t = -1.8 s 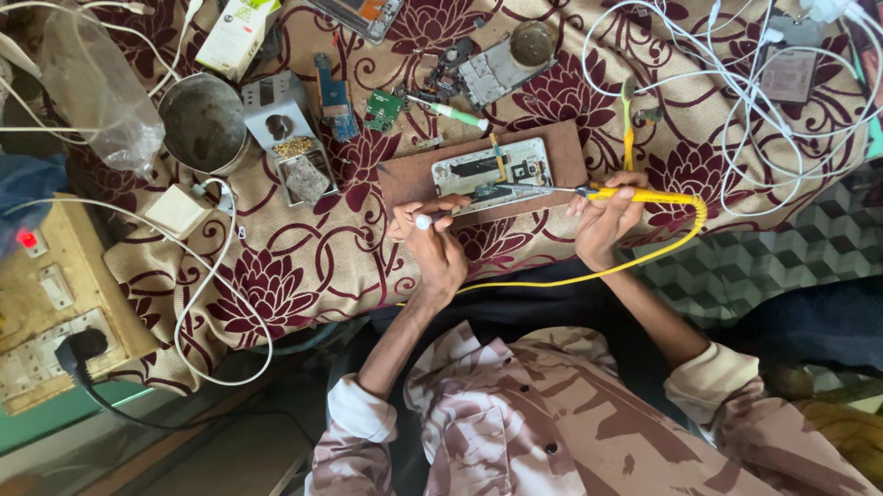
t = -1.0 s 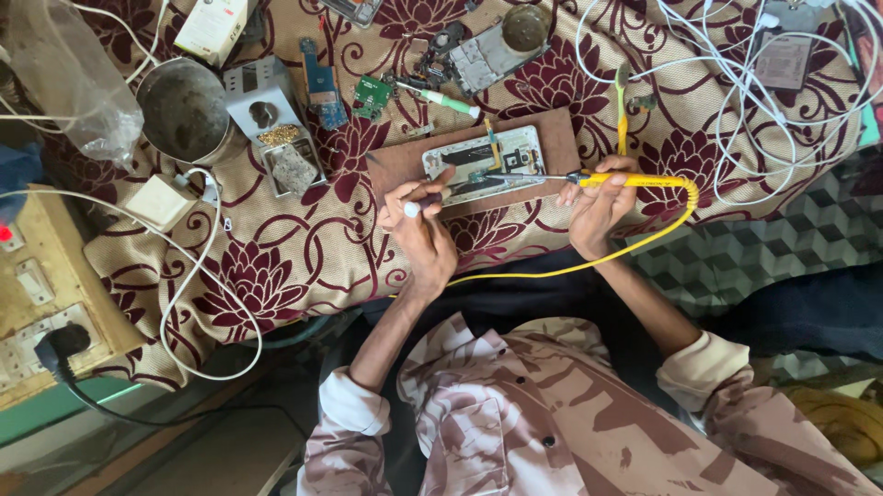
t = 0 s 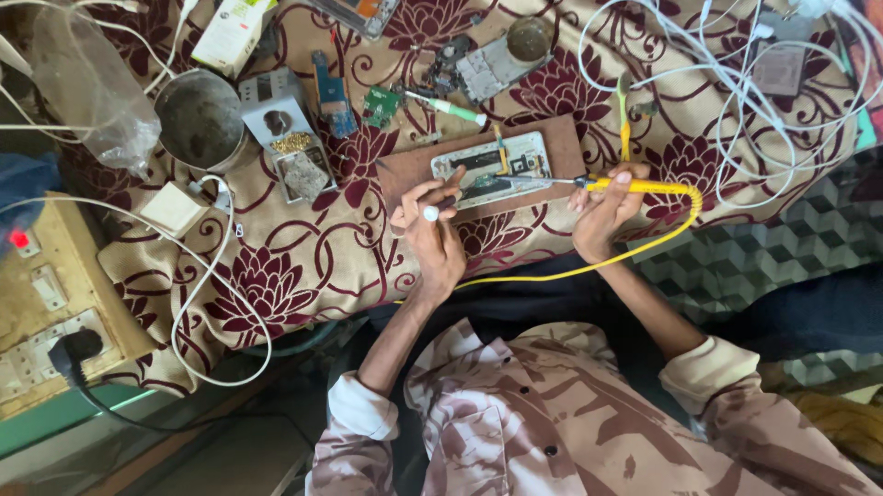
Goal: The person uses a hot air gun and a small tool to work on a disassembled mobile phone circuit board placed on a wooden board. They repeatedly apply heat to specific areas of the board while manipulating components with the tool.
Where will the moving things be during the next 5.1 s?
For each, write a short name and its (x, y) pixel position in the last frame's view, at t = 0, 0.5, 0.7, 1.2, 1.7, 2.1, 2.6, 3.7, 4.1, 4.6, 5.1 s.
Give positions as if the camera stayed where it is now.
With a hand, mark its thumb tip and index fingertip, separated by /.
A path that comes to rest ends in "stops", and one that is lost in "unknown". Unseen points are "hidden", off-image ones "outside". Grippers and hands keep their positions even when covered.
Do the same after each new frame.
yellow soldering iron: (604, 185) (615, 168) (628, 174) (697, 162) (576, 190) (581, 188) (609, 180) (616, 47) (605, 32) (585, 8) (645, 74)
small screwdriver with white cap: (440, 208) (428, 207) (433, 195) (413, 180) (392, 192) (430, 187) (432, 183) (449, 191) (461, 192) (462, 192) (452, 188)
left hand: (441, 206)/(448, 211) (433, 202)/(441, 189) (436, 199)/(441, 188) (421, 179)/(428, 169) (398, 191)/(405, 175) (442, 186)/(444, 170) (436, 182)/(448, 176) (451, 198)/(465, 192) (466, 197)/(475, 189) (467, 194)/(479, 186) (454, 197)/(464, 186)
right hand: (628, 174)/(614, 176) (636, 160)/(612, 168) (658, 165)/(623, 181) (719, 152)/(698, 177) (593, 175)/(568, 198) (596, 176)/(580, 186) (639, 165)/(618, 166) (631, 10)/(619, 17) outside outside (658, 63)/(650, 44)

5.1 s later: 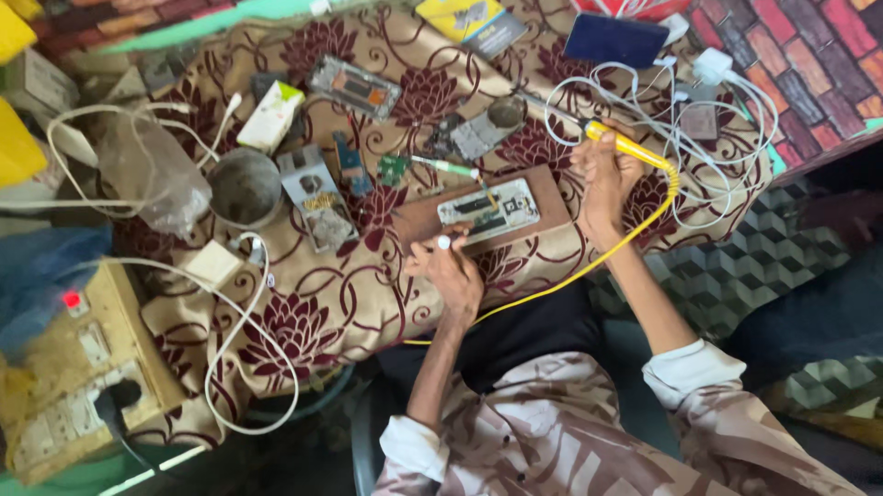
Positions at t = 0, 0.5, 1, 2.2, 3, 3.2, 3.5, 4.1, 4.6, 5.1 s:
yellow soldering iron: (600, 132) (587, 203) (575, 216) (581, 214) (587, 220) (584, 219) (577, 212) (573, 206) (584, 217) (571, 188)
small screwdriver with white cap: (451, 240) (449, 241) (445, 245) (448, 252) (457, 248) (460, 249) (463, 247) (467, 249) (473, 252) (477, 253)
left hand: (454, 247)/(462, 236) (453, 248)/(462, 239) (450, 256)/(459, 245) (453, 266)/(461, 249) (460, 263)/(465, 249) (460, 262)/(465, 245) (467, 263)/(469, 244) (469, 262)/(473, 243) (473, 263)/(478, 239) (477, 264)/(479, 236)
right hand: (608, 123)/(600, 111) (614, 184)/(591, 183) (592, 198)/(573, 196) (600, 198)/(584, 205) (600, 203)/(590, 213) (592, 205)/(585, 212) (579, 197)/(580, 202) (553, 189)/(571, 210) (568, 193)/(587, 223) (557, 175)/(571, 201)

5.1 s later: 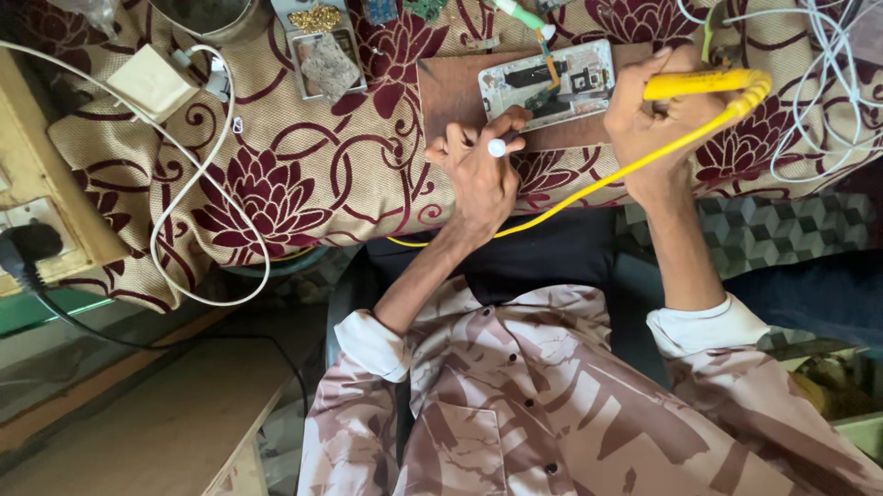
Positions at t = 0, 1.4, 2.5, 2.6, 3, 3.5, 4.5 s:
yellow soldering iron: (657, 87) (675, 121) outside outside outside (682, 92) (626, 118)
small screwdriver with white cap: (504, 141) (475, 126) (453, 109) (456, 109) (465, 114) (459, 123) (435, 146)
left hand: (499, 154)/(513, 120) (473, 139)/(484, 125) (459, 111)/(466, 109) (460, 115)/(470, 109) (468, 119)/(476, 115) (458, 124)/(473, 115) (438, 154)/(449, 136)
right hand: (646, 61)/(648, 105) (705, 116)/(684, 119) outside outside outside (689, 97)/(685, 80) (657, 102)/(648, 96)

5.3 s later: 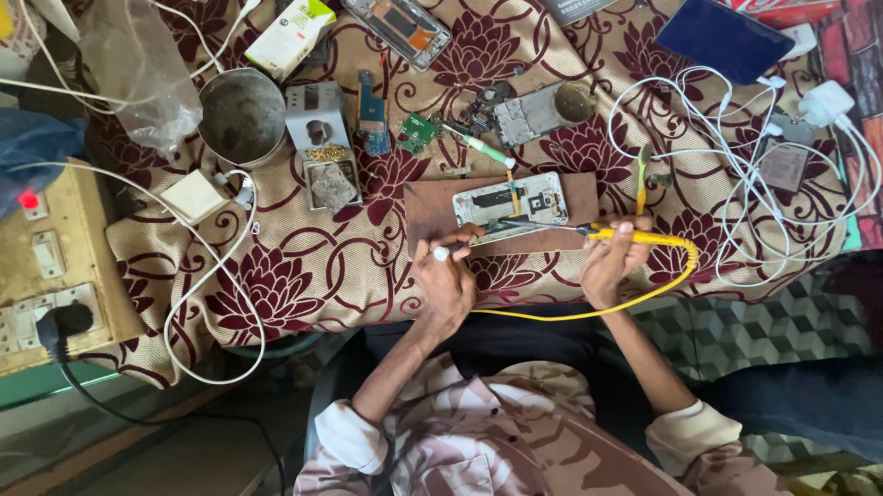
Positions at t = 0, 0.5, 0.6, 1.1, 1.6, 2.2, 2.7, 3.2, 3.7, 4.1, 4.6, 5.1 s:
yellow soldering iron: (607, 234) (604, 238) (600, 236) (598, 224) (607, 224) (612, 219) (602, 222) (581, 221) (566, 199) (566, 200) (555, 234) (708, 223)
left hand: (451, 262)/(461, 248) (450, 260)/(458, 245) (451, 258)/(457, 241) (455, 257)/(465, 246) (455, 258)/(464, 245) (461, 256)/(468, 243) (463, 254)/(472, 241) (463, 255)/(472, 244) (457, 256)/(464, 240) (456, 250)/(464, 235) (451, 248)/(456, 231) (449, 253)/(456, 239)
right hand: (629, 225)/(623, 226) (624, 226)/(615, 229) (620, 223)/(613, 230) (614, 212)/(616, 215) (627, 208)/(620, 212) (632, 204)/(621, 207) (616, 202)/(612, 206) (580, 200)/(589, 219) (562, 177)/(575, 202) (545, 200)/(556, 195) (538, 216)/(560, 231) (748, 228)/(697, 238)

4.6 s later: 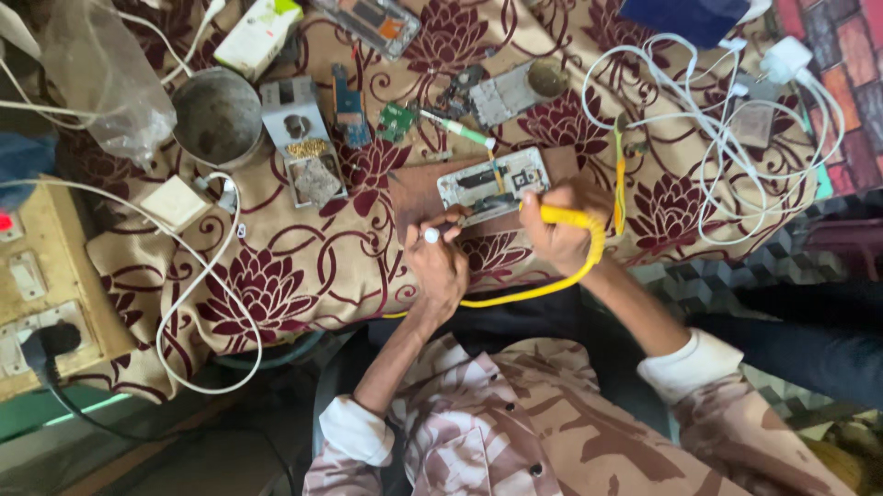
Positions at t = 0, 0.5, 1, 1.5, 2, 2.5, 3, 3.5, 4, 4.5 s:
yellow soldering iron: (542, 212) (688, 188) (675, 139) (618, 91) (602, 75) (596, 77) (578, 59) (585, 60) (611, 168) (588, 209)
right hand: (524, 196)/(547, 208) (727, 189)/(679, 204) (701, 133)/(681, 152) (627, 70)/(618, 77) (600, 58)/(605, 73) (588, 66)/(591, 79) (569, 40)/(573, 54) (574, 40)/(580, 58) (630, 169)/(617, 158) (614, 200)/(594, 199)

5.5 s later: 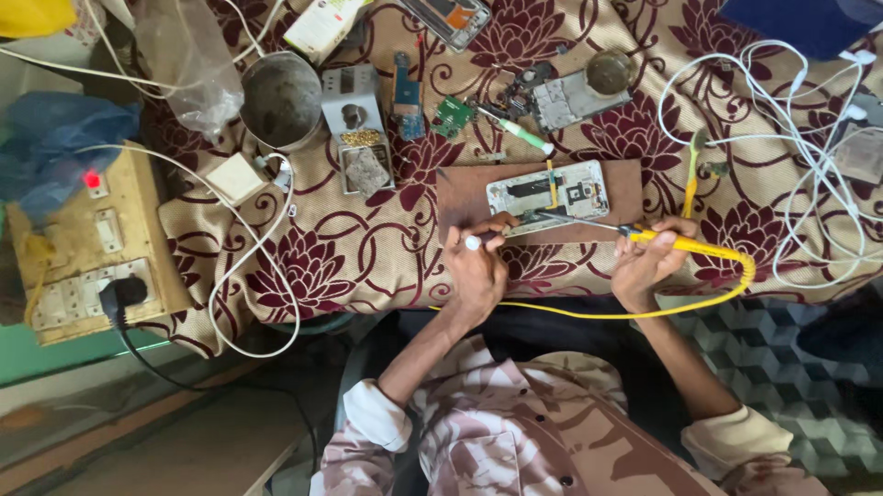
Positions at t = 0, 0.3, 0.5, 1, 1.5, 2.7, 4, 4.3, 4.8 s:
yellow soldering iron: (648, 237) (644, 239) (639, 244) (665, 228) (647, 236) (615, 211) (582, 169) (594, 161) (600, 175)
small screwdriver with white cap: (481, 238) (479, 240) (479, 239) (488, 238) (480, 242) (486, 227) (451, 182) (430, 182) (466, 192)
left hand: (482, 248)/(491, 235) (480, 247)/(488, 233) (480, 246)/(489, 237) (487, 248)/(496, 236) (481, 249)/(491, 238) (486, 242)/(495, 226) (417, 183)/(442, 158) (442, 182)/(442, 182) (474, 194)/(481, 197)
right hand: (673, 237)/(660, 230) (661, 231)/(657, 231) (655, 241)/(654, 234) (704, 218)/(687, 220) (672, 227)/(663, 227) (616, 193)/(618, 199) (562, 157)/(569, 168) (574, 150)/(583, 164) (581, 159)/(588, 174)

